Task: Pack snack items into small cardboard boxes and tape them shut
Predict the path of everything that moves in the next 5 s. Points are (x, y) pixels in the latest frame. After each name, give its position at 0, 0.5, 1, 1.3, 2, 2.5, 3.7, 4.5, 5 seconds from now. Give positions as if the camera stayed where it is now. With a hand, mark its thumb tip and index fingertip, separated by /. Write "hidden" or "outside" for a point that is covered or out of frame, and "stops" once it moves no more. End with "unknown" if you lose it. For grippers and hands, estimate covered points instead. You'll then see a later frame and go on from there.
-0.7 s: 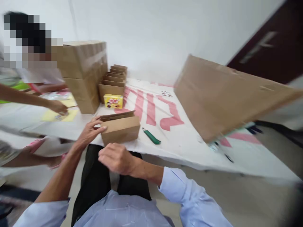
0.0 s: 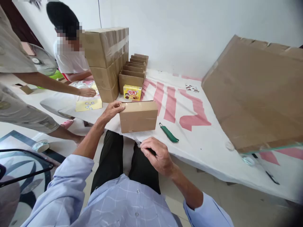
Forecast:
small brown cardboard box: (139, 117) (137, 112) (135, 120) (133, 118) stops
strip of clear tape: (137, 140) (145, 166) (192, 135) (178, 134) (206, 162) (233, 188) (233, 197) (223, 190) (228, 183)
crumpled wad of tape: (230, 146) (230, 146) (230, 146) (230, 146) (230, 146) (230, 146) (230, 146) (197, 151) (202, 168)
left hand: (126, 107)/(120, 109) (126, 100)/(120, 102) (127, 113)/(125, 108) (170, 129)/(167, 126) (221, 161)/(209, 161) (252, 179)/(241, 178) (209, 150)/(204, 147) (198, 152)/(200, 155) (214, 174)/(221, 169)
right hand: (144, 147)/(142, 151) (159, 158)/(158, 161) (205, 132)/(205, 135) (186, 139)/(190, 143) (208, 159)/(206, 159) (248, 182)/(234, 179) (240, 191)/(229, 195) (230, 182)/(221, 185) (233, 179)/(222, 183)

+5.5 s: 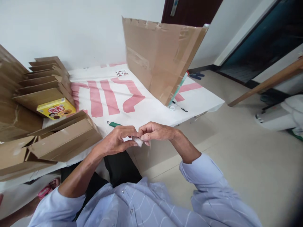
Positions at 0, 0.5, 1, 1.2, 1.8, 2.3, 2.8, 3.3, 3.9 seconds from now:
strip of clear tape: (147, 144) (129, 149) (108, 136) (104, 136) (106, 146) (105, 156) hidden hidden hidden
crumpled wad of tape: (138, 141) (119, 144) (103, 137) (100, 131) (106, 137) (108, 153) (107, 161) (111, 147) (120, 142)
left hand: (141, 143)/(145, 140) (118, 147)/(122, 146) (98, 147)/(99, 139) (87, 142)/(91, 134) (102, 140)/(106, 138) (97, 162)/(106, 155) (95, 169)/(105, 161) (99, 159)/(106, 145) (117, 150)/(122, 143)
right hand: (140, 140)/(145, 142) (117, 145)/(124, 144) (107, 136)/(106, 130) (106, 137)/(106, 141) (98, 156)/(104, 166) (107, 137)/(104, 150) (124, 134)/(121, 125) (113, 152)/(111, 155) (114, 148)/(111, 153)

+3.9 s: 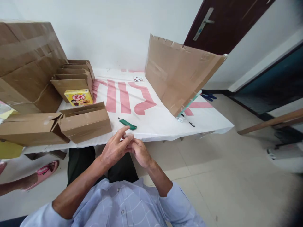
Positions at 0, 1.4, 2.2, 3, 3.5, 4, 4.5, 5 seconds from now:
small brown cardboard box: (85, 123) (86, 119) (89, 123) (91, 123) (92, 124) (92, 126) (91, 127) (88, 128)
crumpled wad of tape: (130, 137) (168, 113) stops
white Super Meal snack packets: hidden hidden (93, 118) (99, 121) (97, 122) (95, 124) (98, 128) (100, 131)
left hand: (129, 141)/(135, 136) (67, 127)/(66, 122) (67, 121)/(72, 114) (95, 137)/(72, 115) unknown
right hand: (127, 138)/(122, 143) (102, 120)/(98, 108) (118, 117)/(114, 118) (118, 116)/(115, 115) (118, 127)/(117, 122) (120, 124)/(116, 117) (110, 131)/(106, 119) (109, 127)/(110, 128)

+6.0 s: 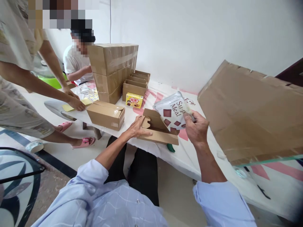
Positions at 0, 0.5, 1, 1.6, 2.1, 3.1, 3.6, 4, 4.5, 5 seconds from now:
small brown cardboard box: (157, 129) (167, 125) stops
white Super Meal snack packets: (173, 111) (159, 135) (133, 125) (130, 130) (132, 124) (137, 105) (141, 101) (145, 95) (149, 92) (140, 138)
left hand: (152, 135)/(147, 117) (139, 121)/(141, 121) (125, 130)/(124, 125) (123, 133)/(122, 131) (126, 129)/(124, 127) (128, 108)/(126, 107) (130, 106)/(128, 103) (138, 103)/(134, 97) (140, 100)/(138, 92) (134, 134)/(133, 130)
right hand: (183, 113)/(185, 119) (169, 130)/(169, 133) (144, 132)/(143, 129) (136, 133)/(136, 133) (138, 128)/(138, 129) (147, 110)/(146, 107) (151, 107)/(150, 102) (156, 102)/(155, 99) (159, 99)/(159, 95) (146, 140)/(145, 136)

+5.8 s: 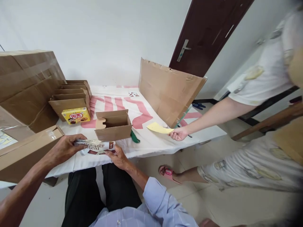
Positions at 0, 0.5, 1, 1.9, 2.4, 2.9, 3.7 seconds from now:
white Super Meal snack packets: (96, 147) (95, 149) (97, 149) (70, 118) (57, 87) (66, 85) (67, 101)
right hand: (103, 152)/(102, 148) (102, 154)/(103, 151) (104, 153)/(104, 150) (83, 122)/(85, 114) (73, 93)/(78, 86) (75, 87)/(80, 85) (118, 126)/(117, 128)

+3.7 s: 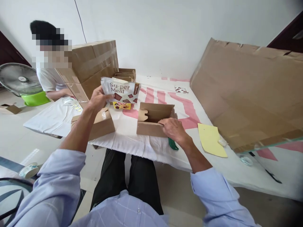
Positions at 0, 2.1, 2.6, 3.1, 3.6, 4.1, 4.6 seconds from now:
small brown cardboard box: (155, 121) hidden hidden (122, 93) stops
white Super Meal snack packets: (120, 91) (131, 115) (133, 108) (130, 110) (124, 103) (122, 103) (122, 100)
left hand: (116, 99)/(114, 93) (124, 114)/(124, 111) (126, 107)/(127, 105) (124, 105)/(124, 106) (119, 104)/(113, 100) (130, 112)/(120, 103) (129, 107)/(119, 101)

